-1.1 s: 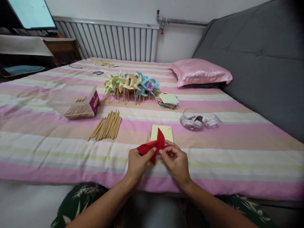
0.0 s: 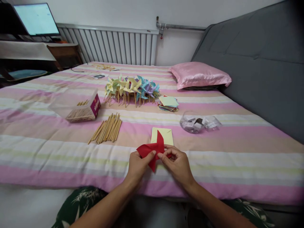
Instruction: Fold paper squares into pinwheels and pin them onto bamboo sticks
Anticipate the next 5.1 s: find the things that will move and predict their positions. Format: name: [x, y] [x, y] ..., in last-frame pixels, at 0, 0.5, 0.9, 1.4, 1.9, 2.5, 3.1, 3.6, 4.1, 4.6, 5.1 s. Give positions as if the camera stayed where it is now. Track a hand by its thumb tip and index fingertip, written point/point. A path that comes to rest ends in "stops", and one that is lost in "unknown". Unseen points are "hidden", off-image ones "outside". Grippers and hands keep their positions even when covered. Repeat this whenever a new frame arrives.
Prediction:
red paper pinwheel: [155, 149] [157, 151] [160, 152] [161, 161] [160, 163] [148, 149] [153, 151] [153, 150] [154, 150] [156, 151] [146, 145]
left hand: [156, 151]/[156, 149] [157, 151]/[157, 150] [159, 153]/[161, 151] [162, 157]/[161, 159] [161, 162]/[159, 163] [148, 148]/[146, 149] [154, 153]/[152, 156] [156, 151]/[154, 154] [157, 153]/[156, 155] [158, 154]/[156, 158] [145, 146]/[143, 149]
right hand: [159, 154]/[162, 158] [159, 154]/[158, 152] [163, 151]/[164, 156] [164, 159]/[168, 161] [160, 160]/[161, 161] [159, 167]/[152, 157] [155, 159]/[155, 161] [158, 155]/[158, 159] [158, 156]/[159, 158] [157, 157]/[160, 161] [161, 154]/[163, 154]

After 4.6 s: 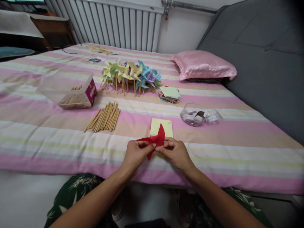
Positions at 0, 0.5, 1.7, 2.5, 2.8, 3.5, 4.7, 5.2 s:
red paper pinwheel: [155, 141] [145, 135] stops
left hand: [157, 145]/[155, 148] [144, 136]/[142, 139] [146, 134]/[141, 132] [146, 135]/[140, 132] [146, 135]/[141, 133] [146, 134]/[143, 134] stops
right hand: [156, 148]/[159, 152] [161, 144]/[162, 144] [211, 120]/[206, 115] [211, 120]/[208, 117] unknown

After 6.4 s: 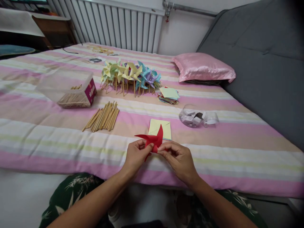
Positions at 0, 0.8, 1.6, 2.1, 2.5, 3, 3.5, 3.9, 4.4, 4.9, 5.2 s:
red paper pinwheel: [154, 142] [156, 144] [157, 144] [158, 146] [157, 146] [158, 145] [159, 145] [169, 142] [172, 140] [174, 139] [175, 140]
left hand: [155, 144]/[153, 148] [158, 147]/[154, 153] [158, 148]/[153, 156] [157, 150]/[157, 151] [156, 150]/[154, 155] [159, 150]/[158, 151] [158, 148]/[155, 151] [139, 133]/[139, 136] [115, 122]/[113, 121] [112, 120]/[109, 121] [116, 119]/[116, 119]
right hand: [160, 150]/[158, 151] [158, 149]/[157, 149] [159, 148]/[166, 146] [158, 149]/[155, 143] [157, 148]/[155, 144] [157, 146]/[156, 142] [158, 148]/[157, 143] [168, 142]/[166, 139] [172, 140]/[170, 138] [174, 140]/[171, 138] [175, 140]/[172, 138]

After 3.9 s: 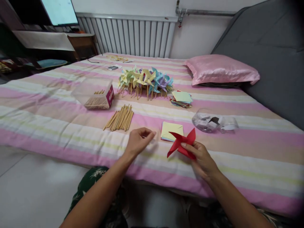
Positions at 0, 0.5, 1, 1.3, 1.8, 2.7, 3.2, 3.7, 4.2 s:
red paper pinwheel: [182, 143] [186, 142] [188, 141] [189, 141] [193, 146] [175, 162] [178, 163] [180, 152] [179, 152]
bamboo stick: hidden hidden hidden [137, 116] [165, 132] [167, 148] [165, 137] [169, 139] [174, 145]
left hand: [154, 133]/[153, 136] [131, 122]/[129, 122] [128, 120]/[126, 121] [133, 119]/[133, 119] [158, 134]/[158, 135] [168, 147]/[166, 145] [168, 138]/[171, 141] [164, 141]/[165, 140] [168, 146]/[166, 149]
right hand: [182, 144]/[180, 140] [186, 142]/[183, 139] [188, 141]/[185, 139] [189, 142]/[186, 140] [193, 147]/[188, 143] [176, 166]/[173, 164] [179, 163]/[177, 163] [191, 148]/[186, 148] [189, 148]/[184, 149]

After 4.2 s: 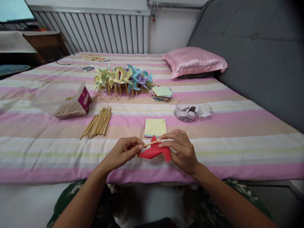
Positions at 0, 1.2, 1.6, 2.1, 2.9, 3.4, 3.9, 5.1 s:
red paper pinwheel: [156, 150] [155, 150] [155, 149] [156, 149] [165, 138] [149, 121] [157, 124] [158, 126]
bamboo stick: [151, 144] [151, 145] [151, 144] [151, 145] [150, 145] [147, 136] [153, 139] [154, 141]
small metal pin: hidden hidden hidden hidden hidden [149, 120] [157, 124] [158, 126]
left hand: [144, 146]/[146, 150] [146, 148]/[146, 151] [146, 147]/[146, 150] [146, 148]/[145, 151] [148, 149]/[151, 151] [150, 142]/[150, 145] [155, 146]/[156, 150] [156, 147]/[158, 151]
right hand: [166, 145]/[160, 146] [164, 146]/[159, 146] [163, 146]/[159, 146] [163, 146]/[164, 144] [166, 139]/[170, 129] [172, 130]/[173, 123] [165, 137]/[163, 139] [166, 136]/[166, 138]

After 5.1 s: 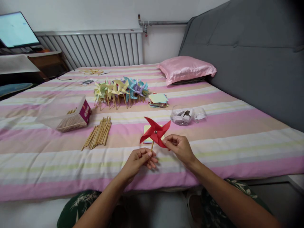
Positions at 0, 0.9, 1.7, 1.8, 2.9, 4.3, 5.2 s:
red paper pinwheel: [155, 132] [155, 132] [157, 133] [157, 133] [166, 140] [160, 135] [126, 128]
bamboo stick: [152, 146] [153, 146] [154, 147] [153, 149] [159, 152] [154, 147] [128, 140]
small metal pin: [155, 132] [155, 132] [157, 133] [157, 133] hidden [159, 135] [126, 128]
left hand: [154, 152]/[156, 156] [154, 152]/[156, 156] [154, 153]/[157, 157] [154, 153]/[157, 157] [160, 158]/[163, 163] [152, 154]/[153, 156] [128, 146]/[130, 144]
right hand: [163, 141]/[163, 143] [169, 146]/[161, 135] [177, 140]/[167, 129] [176, 141]/[166, 132] [164, 140]/[165, 141] [165, 140]/[164, 135] [171, 138]/[170, 138]

